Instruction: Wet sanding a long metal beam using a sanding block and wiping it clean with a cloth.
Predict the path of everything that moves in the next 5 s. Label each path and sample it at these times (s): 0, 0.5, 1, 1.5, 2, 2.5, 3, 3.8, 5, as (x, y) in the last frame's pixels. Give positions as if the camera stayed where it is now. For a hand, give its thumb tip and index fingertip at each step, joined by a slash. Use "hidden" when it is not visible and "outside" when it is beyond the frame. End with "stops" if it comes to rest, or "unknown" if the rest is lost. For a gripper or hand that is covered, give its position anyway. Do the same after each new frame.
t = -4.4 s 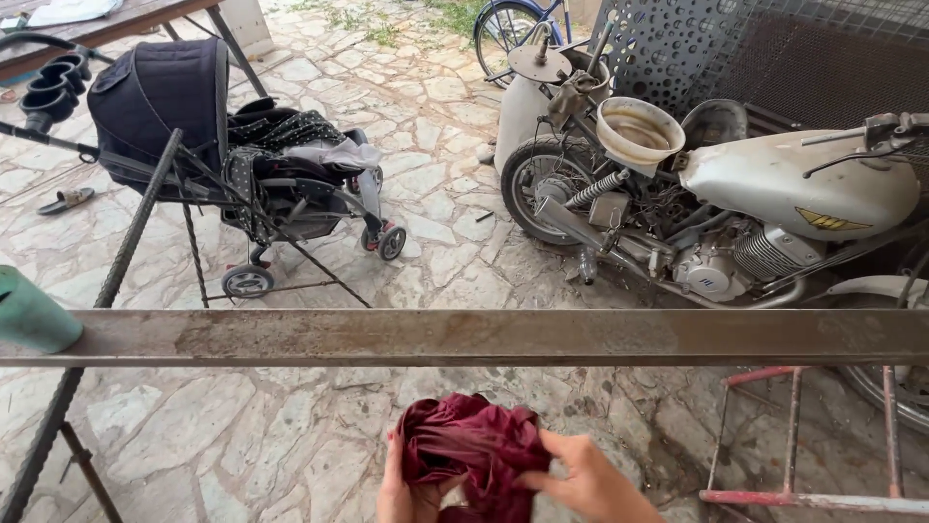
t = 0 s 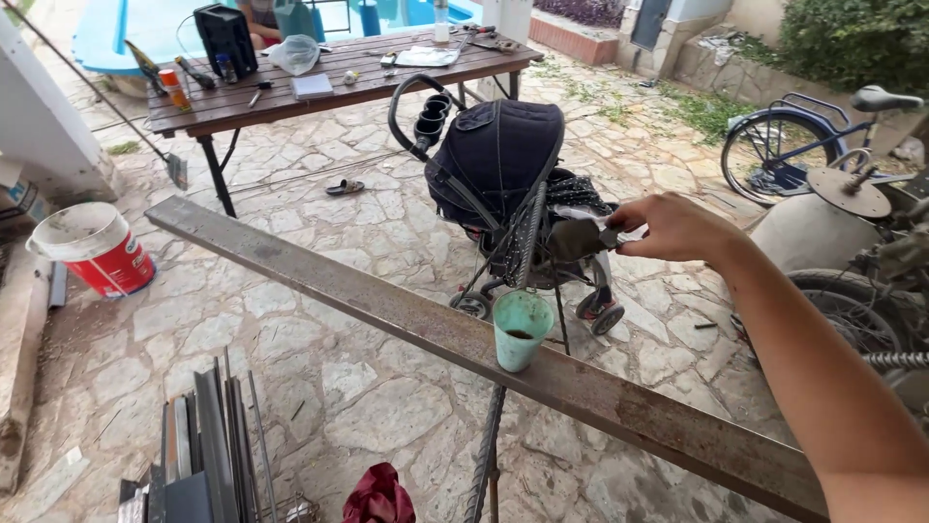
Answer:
maroon cloth: hidden hidden (566, 415) (606, 335) (594, 335) (594, 336) (587, 335) (600, 337) (626, 354)
dark sandpaper sheet: (579, 238) (749, 322) (908, 520) (904, 507) outside outside outside outside (848, 477)
right hand: (619, 251)/(609, 229) (768, 334)/(778, 317) outside (848, 487)/(876, 447) (878, 493)/(925, 464) outside outside outside/(912, 497) (784, 432)/(846, 425)

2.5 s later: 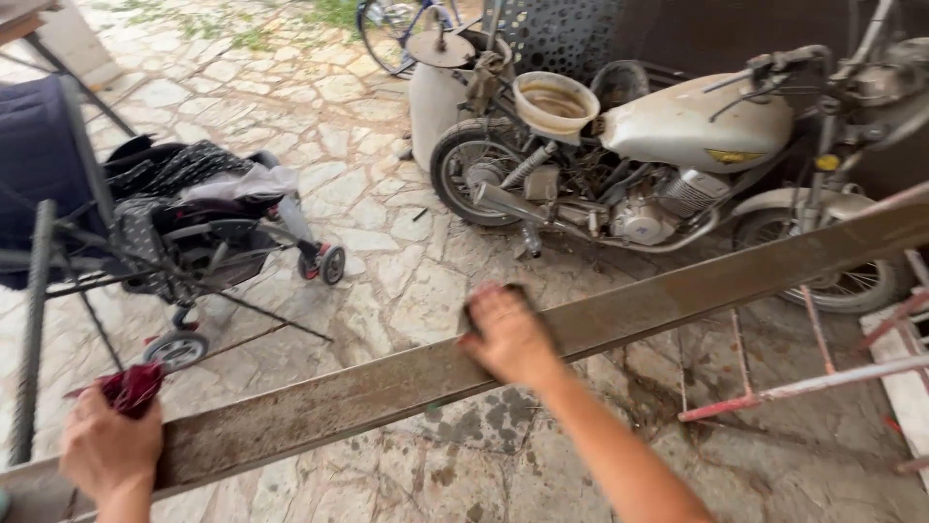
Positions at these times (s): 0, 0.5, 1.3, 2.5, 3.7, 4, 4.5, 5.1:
maroon cloth: (131, 388) (133, 387) (141, 383) (171, 386) stops
dark sandpaper sheet: (502, 328) (593, 302) (446, 396) (371, 379) (336, 414) (331, 386) (302, 454) (361, 394)
left hand: (157, 393)/(100, 389) (159, 384)/(99, 392) (170, 394)/(112, 384) (175, 397)/(148, 378) (181, 390)/(155, 385) stops
right hand: (455, 344)/(471, 300) (538, 285)/(591, 259) (392, 436)/(421, 357) (312, 376)/(363, 328) (272, 453)/(298, 369) (256, 405)/(308, 342) (264, 487)/(258, 405) (299, 402)/(361, 335)

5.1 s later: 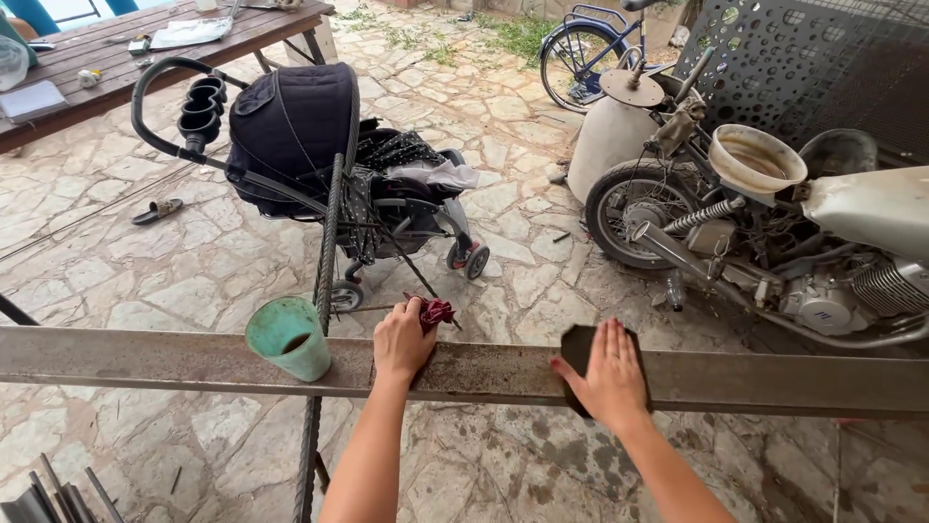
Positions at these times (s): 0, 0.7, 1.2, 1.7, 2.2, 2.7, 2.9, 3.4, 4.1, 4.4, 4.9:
dark sandpaper sheet: (602, 369) (545, 388) (550, 368) (555, 369) (543, 361) (541, 396) (627, 397) (663, 388) (549, 385) (585, 372) (544, 372)
right hand: (554, 358)/(604, 320) (490, 388)/(530, 336) (503, 378)/(540, 326) (504, 366)/(548, 318) (482, 368)/(530, 320) (480, 412)/(521, 346) (572, 390)/(616, 341) (602, 380)/(654, 339) (493, 402)/(532, 347) (520, 372)/(569, 326) (481, 373)/(525, 323)

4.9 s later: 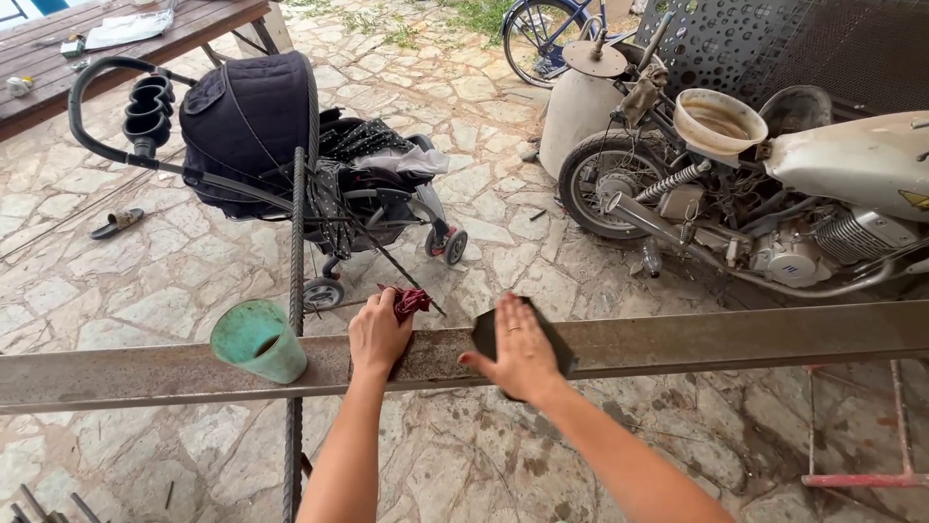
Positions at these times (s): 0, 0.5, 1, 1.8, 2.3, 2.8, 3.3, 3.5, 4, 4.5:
dark sandpaper sheet: (521, 346) (504, 367) (518, 381) (599, 328) (610, 360) (561, 374) (624, 365) (548, 361) (541, 377) (561, 390)
right hand: (459, 353)/(500, 300) (440, 389)/(478, 324) (450, 415)/(486, 345) (546, 310)/(591, 282) (559, 365)/(578, 310) (500, 383)/(539, 324) (560, 361)/(614, 318) (480, 373)/(527, 319) (473, 405)/(515, 334) (494, 417)/(532, 348)

